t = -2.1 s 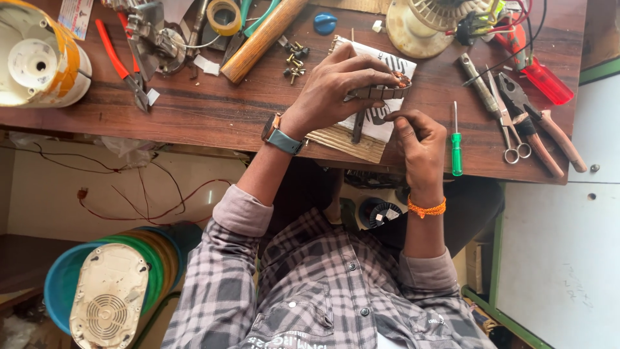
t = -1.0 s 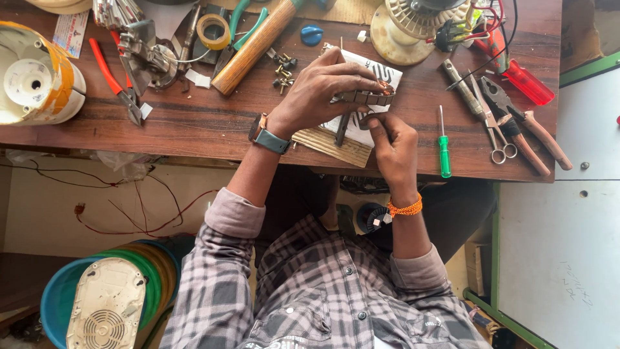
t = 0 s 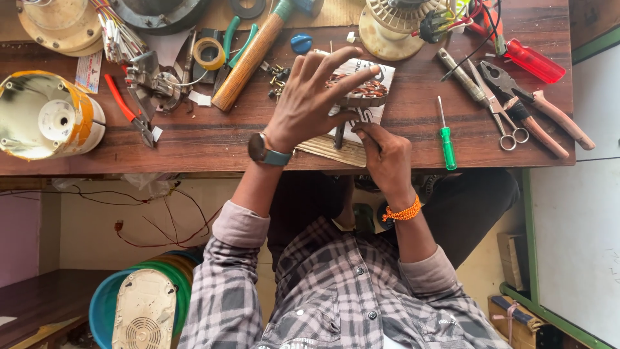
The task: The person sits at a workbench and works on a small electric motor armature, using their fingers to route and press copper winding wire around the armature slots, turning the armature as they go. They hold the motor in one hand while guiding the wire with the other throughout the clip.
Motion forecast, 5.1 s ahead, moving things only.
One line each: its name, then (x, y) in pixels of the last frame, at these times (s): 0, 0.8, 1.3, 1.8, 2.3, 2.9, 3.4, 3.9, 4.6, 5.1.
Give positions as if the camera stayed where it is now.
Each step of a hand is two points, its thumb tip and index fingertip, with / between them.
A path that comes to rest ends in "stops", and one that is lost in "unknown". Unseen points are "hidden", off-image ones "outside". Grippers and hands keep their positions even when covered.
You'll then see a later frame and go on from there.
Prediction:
thin copper winding wire: (354, 126) (382, 116) (364, 95) (368, 73) (392, 89) (374, 108) (361, 115) (367, 136) (369, 79) (390, 82)
left hand: (357, 119)/(373, 75) (360, 104)/(358, 94) (365, 105)/(358, 85) (369, 110)/(365, 87) (369, 110)/(378, 85) (353, 113)/(369, 78) (351, 112)/(366, 76) (365, 111)/(357, 88) (364, 108)/(356, 84) (362, 110)/(371, 84)
right hand: (361, 130)/(356, 127) (387, 116)/(385, 113) (369, 95)/(366, 90) (373, 69)/(371, 66) (392, 87)/(399, 83) (376, 109)/(379, 106) (363, 117)/(362, 112) (370, 135)/(373, 131) (370, 77)/(377, 75) (389, 82)/(395, 79)

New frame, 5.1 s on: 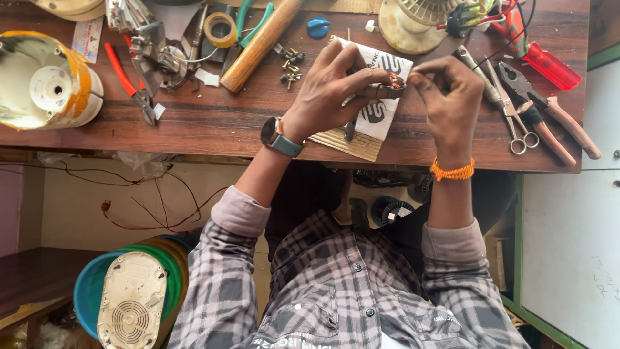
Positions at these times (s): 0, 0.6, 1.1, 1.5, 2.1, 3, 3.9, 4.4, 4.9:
thin copper winding wire: (409, 76) (379, 112) (386, 127) (395, 78) (395, 63) (371, 120) (404, 68) (410, 78) (381, 104)
left hand: (377, 102)/(391, 76) (371, 103)/(387, 70) (379, 100)/(378, 79) (380, 102)/(376, 77) (384, 104)/(392, 74) (379, 106)/(387, 72) (389, 105)/(394, 76) (389, 107)/(398, 83) (376, 104)/(385, 74)
right hand: (408, 75)/(414, 73) (384, 111)/(382, 108) (389, 125)/(392, 124) (398, 78)/(404, 79) (396, 60)/(401, 60) (377, 117)/(376, 118) (405, 66)/(412, 66) (411, 75)/(416, 75) (384, 103)/(386, 102)

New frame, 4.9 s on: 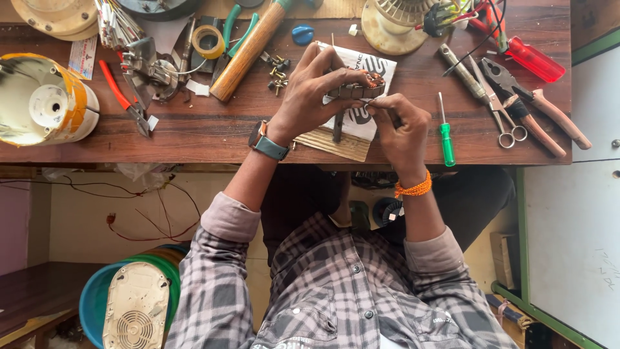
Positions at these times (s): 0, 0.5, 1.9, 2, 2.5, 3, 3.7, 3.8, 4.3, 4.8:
thin copper winding wire: (367, 105) (362, 110) (368, 61) (366, 59) (381, 100) (357, 112) (373, 107) (378, 92) (376, 65) (394, 85)
left hand: (362, 106)/(367, 76) (363, 107)/(374, 78) (366, 101)/(357, 69) (365, 103)/(363, 71) (351, 104)/(359, 75) (349, 103)/(354, 74) (355, 99)/(350, 83) (358, 99)/(354, 82) (364, 100)/(359, 68) (365, 105)/(374, 77)
right hand: (370, 104)/(372, 102) (365, 110)/(368, 105) (372, 59)/(374, 56) (371, 59)/(371, 56) (385, 99)/(386, 97) (362, 113)/(357, 110) (374, 105)/(378, 104) (380, 92)/(385, 92) (378, 63)/(382, 62) (394, 83)/(400, 80)

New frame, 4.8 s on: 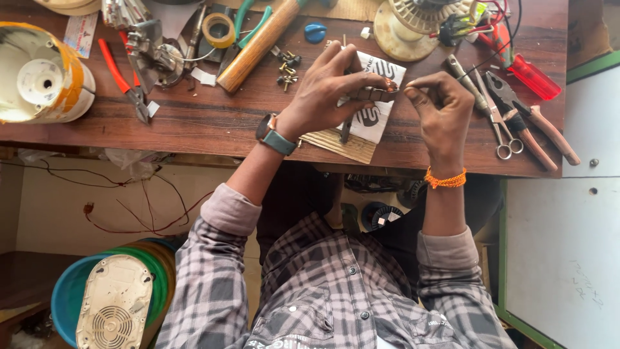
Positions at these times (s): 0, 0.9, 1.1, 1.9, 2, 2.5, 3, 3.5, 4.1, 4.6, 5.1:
thin copper winding wire: (403, 90) (368, 134) (386, 122) (385, 88) (388, 82) (390, 66) (383, 105) (362, 131) (380, 101) (372, 94) (376, 61)
left hand: (373, 108)/(386, 80) (378, 112)/(381, 82) (374, 103)/(369, 82) (373, 104)/(373, 75) (374, 104)/(373, 76) (375, 107)/(384, 81) (357, 105)/(362, 77) (375, 119)/(373, 87) (369, 100)/(359, 79) (369, 100)/(366, 73) (376, 108)/(377, 74)
right hand: (404, 88)/(409, 86) (374, 133)/(373, 129) (389, 121)/(392, 119) (389, 86)/(397, 88) (388, 78)/(397, 80) (391, 67)/(394, 65) (386, 105)/(390, 105) (367, 130)/(366, 128) (381, 100)/(387, 99) (372, 93)/(379, 90) (379, 61)/(379, 61)

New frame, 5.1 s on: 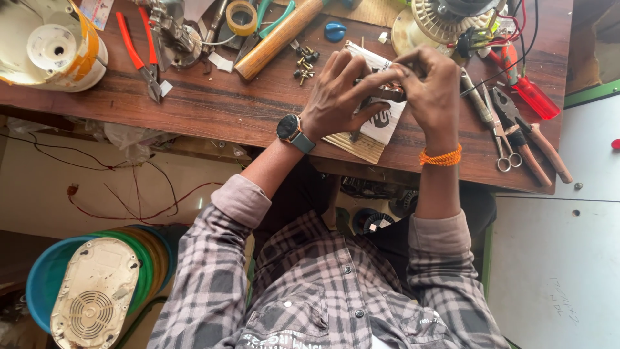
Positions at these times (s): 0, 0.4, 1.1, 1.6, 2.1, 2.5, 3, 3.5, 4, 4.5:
thin copper winding wire: (393, 65) (410, 105) (372, 135) (402, 107) (406, 79) (408, 73) (398, 111) (385, 128) (399, 88) (410, 85)
left hand: (389, 110)/(395, 76) (385, 107)/(397, 84) (393, 122)/(403, 87) (389, 109)/(389, 82) (392, 109)/(393, 78) (391, 112)/(402, 84) (387, 108)/(396, 83) (396, 114)/(396, 83) (389, 107)/(390, 81) (395, 109)/(403, 84)
right hand: (396, 65)/(396, 65) (410, 105)/(416, 105) (376, 135)/(378, 130) (403, 106)/(408, 106) (407, 76)/(415, 76) (408, 72)/(413, 71) (400, 112)/(403, 112) (386, 127)/(390, 124) (401, 87)/(408, 87) (410, 83)/(416, 82)

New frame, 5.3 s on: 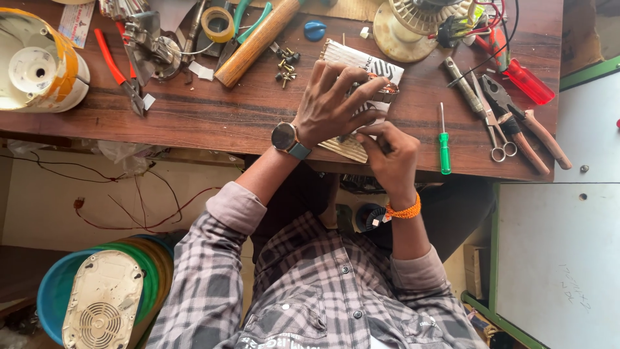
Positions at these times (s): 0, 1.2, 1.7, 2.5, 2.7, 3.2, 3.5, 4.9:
thin copper winding wire: (357, 134) (398, 91) (369, 116) (383, 85) (385, 76) (397, 74) (394, 109) (376, 65)
left hand: (381, 113)/(383, 80) (380, 106)/(382, 81) (374, 108)/(380, 82) (373, 102)/(368, 79) (374, 103)/(370, 79) (376, 106)/(381, 81) (375, 106)/(379, 81) (376, 103)/(373, 73)
right hand: (361, 132)/(364, 130) (398, 89)/(404, 89) (371, 116)/(373, 114) (388, 85)/(393, 84) (385, 75)/(392, 71) (397, 72)/(401, 69) (394, 108)/(400, 106) (380, 66)/(380, 59)

